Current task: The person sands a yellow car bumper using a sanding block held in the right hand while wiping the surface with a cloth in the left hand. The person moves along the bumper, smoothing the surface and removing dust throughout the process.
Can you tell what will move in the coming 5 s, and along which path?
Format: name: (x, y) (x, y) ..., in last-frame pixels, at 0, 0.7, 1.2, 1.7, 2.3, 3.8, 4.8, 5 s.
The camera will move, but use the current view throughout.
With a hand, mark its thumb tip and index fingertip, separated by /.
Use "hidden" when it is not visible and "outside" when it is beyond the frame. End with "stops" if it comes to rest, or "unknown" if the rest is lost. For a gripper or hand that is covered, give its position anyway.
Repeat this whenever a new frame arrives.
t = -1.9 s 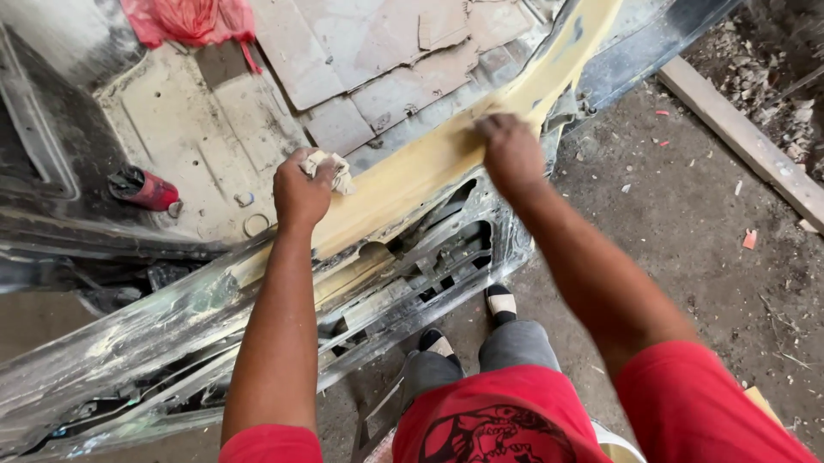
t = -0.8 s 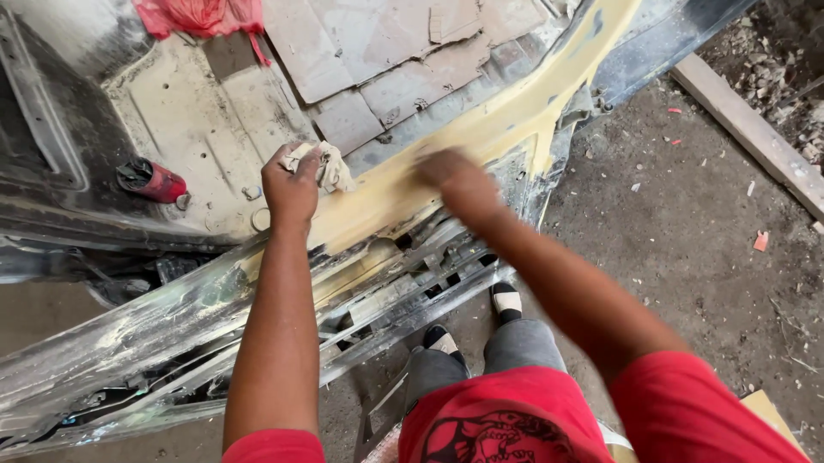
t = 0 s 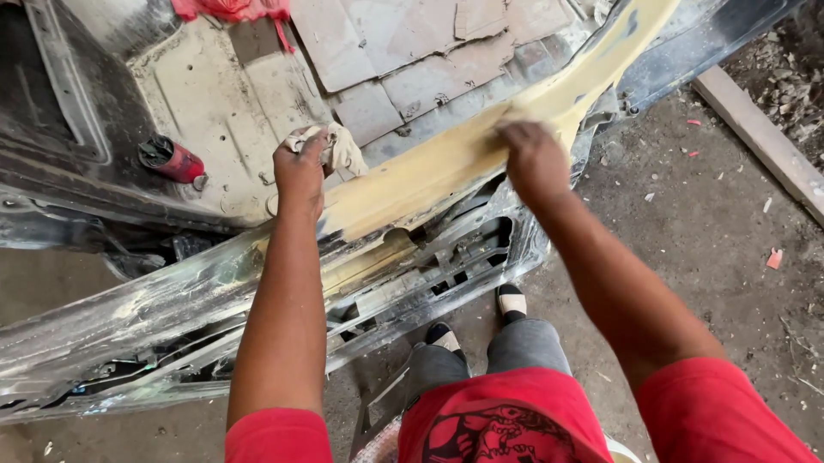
folded brown sandpaper: (514, 131) (501, 145) (498, 139) (515, 136) (521, 138) (381, 213) (411, 193) (497, 140)
right hand: (487, 146)/(477, 141) (495, 162)/(482, 155) (493, 159)/(474, 153) (513, 149)/(497, 141) (512, 156)/(495, 146) (394, 225)/(369, 221) (433, 197)/(397, 198) (486, 167)/(470, 153)

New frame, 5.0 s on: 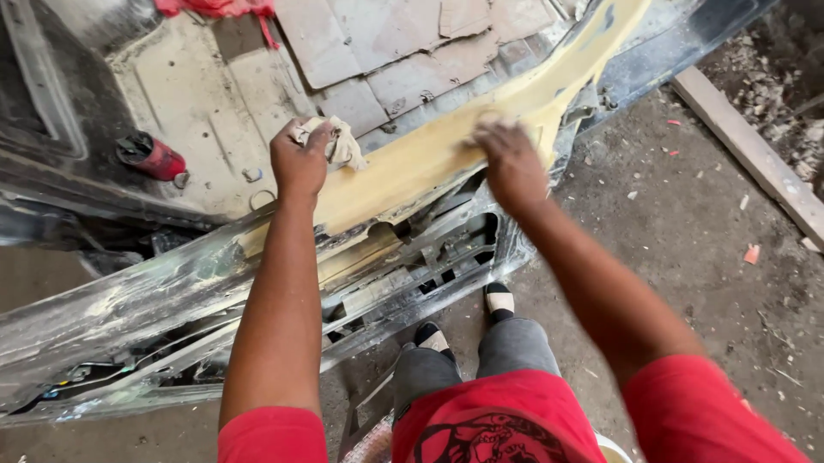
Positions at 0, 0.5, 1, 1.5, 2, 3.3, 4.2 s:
crumpled off-white cloth: (331, 140) (327, 141) (282, 161) (480, 110) (504, 111) (361, 202) (481, 131)
folded brown sandpaper: (489, 132) (483, 138) (488, 131) (569, 114) (611, 92) (498, 135) (533, 107)
left hand: (328, 128)/(326, 125) (322, 126)/(319, 122) (282, 155)/(269, 152) (487, 116)/(480, 83) (522, 133)/(528, 112) (385, 211)/(379, 187) (490, 157)/(495, 146)
right hand: (479, 159)/(463, 145) (490, 144)/(469, 139) (497, 142)/(476, 139) (577, 122)/(562, 116) (616, 110)/(608, 98) (497, 152)/(487, 140) (539, 122)/(535, 113)

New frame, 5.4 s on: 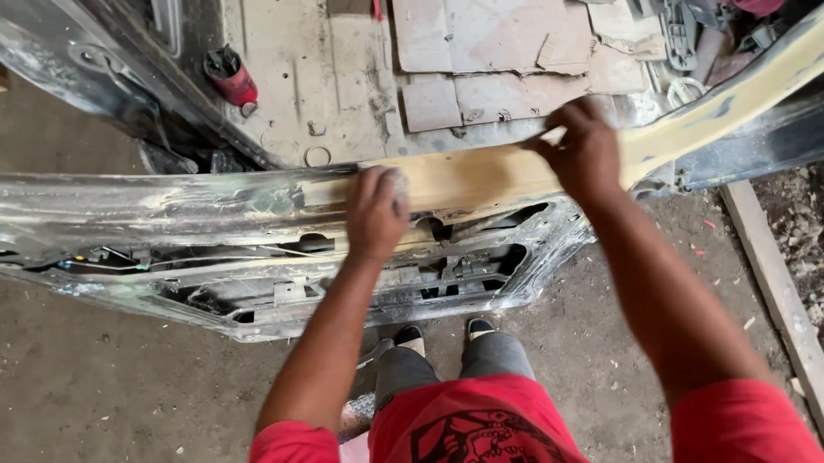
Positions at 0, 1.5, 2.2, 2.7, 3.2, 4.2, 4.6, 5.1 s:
folded brown sandpaper: (546, 140) (435, 171) (465, 163) (426, 173) (437, 165) (448, 162) (432, 172) (435, 178)
right hand: (522, 143)/(544, 129) (428, 160)/(444, 165) (446, 159)/(472, 162) (417, 164)/(432, 161) (428, 153)/(451, 160) (433, 160)/(458, 157) (423, 165)/(444, 162) (439, 172)/(450, 167)

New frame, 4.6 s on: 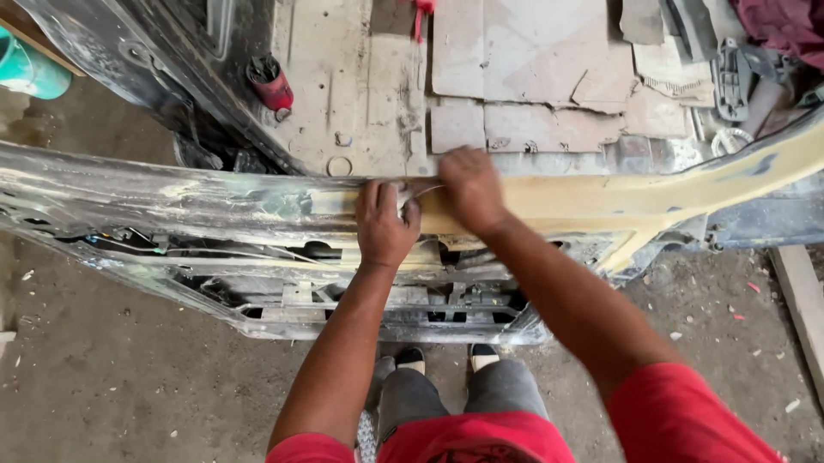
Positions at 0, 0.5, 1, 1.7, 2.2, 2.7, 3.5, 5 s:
crumpled off-white cloth: (400, 198) (397, 198) (400, 204) (398, 195) (400, 208) (376, 202) stops
folded brown sandpaper: (431, 188) (432, 194) (478, 196) (449, 183) (474, 192) (450, 180) (454, 186) (475, 186)
left hand: (408, 202)/(398, 189) (406, 203)/(395, 189) (409, 202)/(397, 193) (410, 207)/(397, 194) (411, 203)/(398, 193) (390, 208)/(376, 201) stops
right hand: (423, 179)/(444, 179) (438, 188)/(447, 185) (461, 193)/(493, 197) (436, 177)/(458, 182) (452, 188)/(481, 187) (436, 184)/(458, 178) (441, 186)/(460, 185) (454, 191)/(473, 188)

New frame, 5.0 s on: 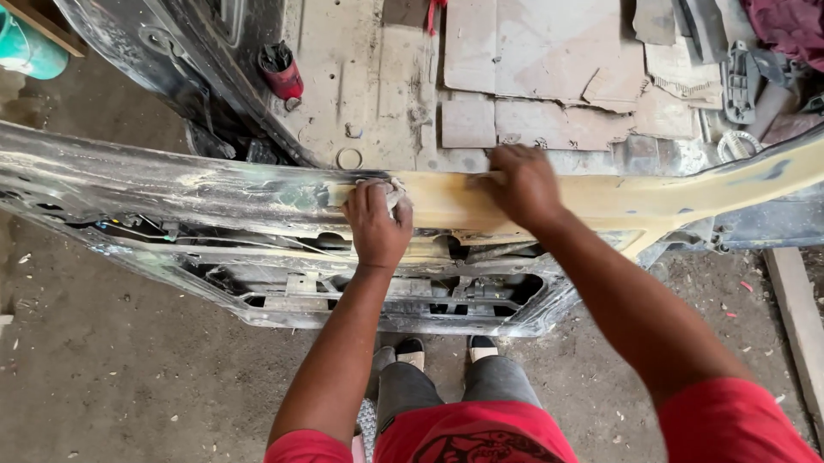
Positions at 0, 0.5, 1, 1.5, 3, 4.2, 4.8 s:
right hand: (465, 183)/(485, 181) (486, 177)/(509, 181) (472, 178)/(491, 175) (465, 175)/(483, 171) (480, 172)/(503, 173) (459, 176)/(488, 178) (470, 184)/(494, 185)

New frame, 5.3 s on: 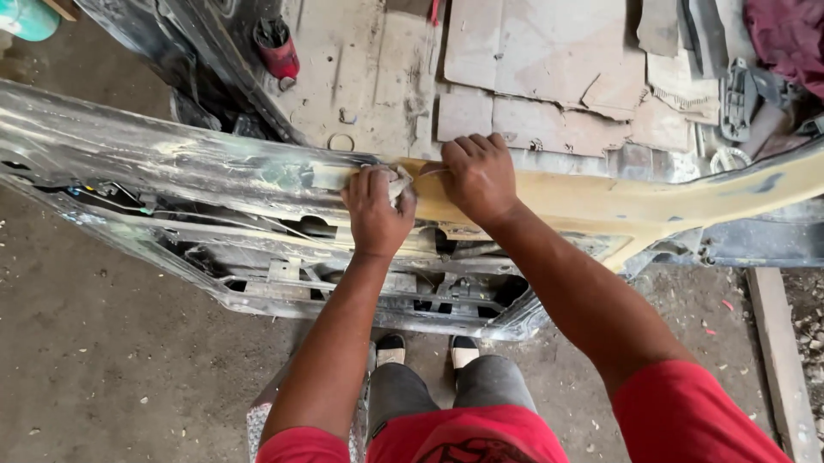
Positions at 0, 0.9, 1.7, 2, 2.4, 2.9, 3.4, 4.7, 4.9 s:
crumpled off-white cloth: (394, 183) (393, 180) (398, 186) (349, 165) (524, 178) (388, 185) (598, 201) (372, 176) (375, 172)
folded brown sandpaper: (436, 171) (440, 167) (423, 165) (583, 171) (623, 209) (625, 207) (663, 210) (591, 172) (594, 167)
left hand: (405, 186)/(389, 174) (407, 185)/(392, 176) (409, 192)/(395, 177) (371, 166)/(353, 152) (546, 185)/(545, 175) (393, 197)/(395, 179) (595, 217)/(612, 209) (372, 198)/(374, 174) (373, 193)/(378, 172)
right hand: (437, 154)/(455, 167) (435, 159)/(462, 167) (417, 162)/(435, 161) (556, 168)/(587, 172) (606, 203)/(625, 209) (612, 203)/(632, 212) (660, 213)/(672, 212) (588, 177)/(606, 154) (585, 179)/(600, 160)

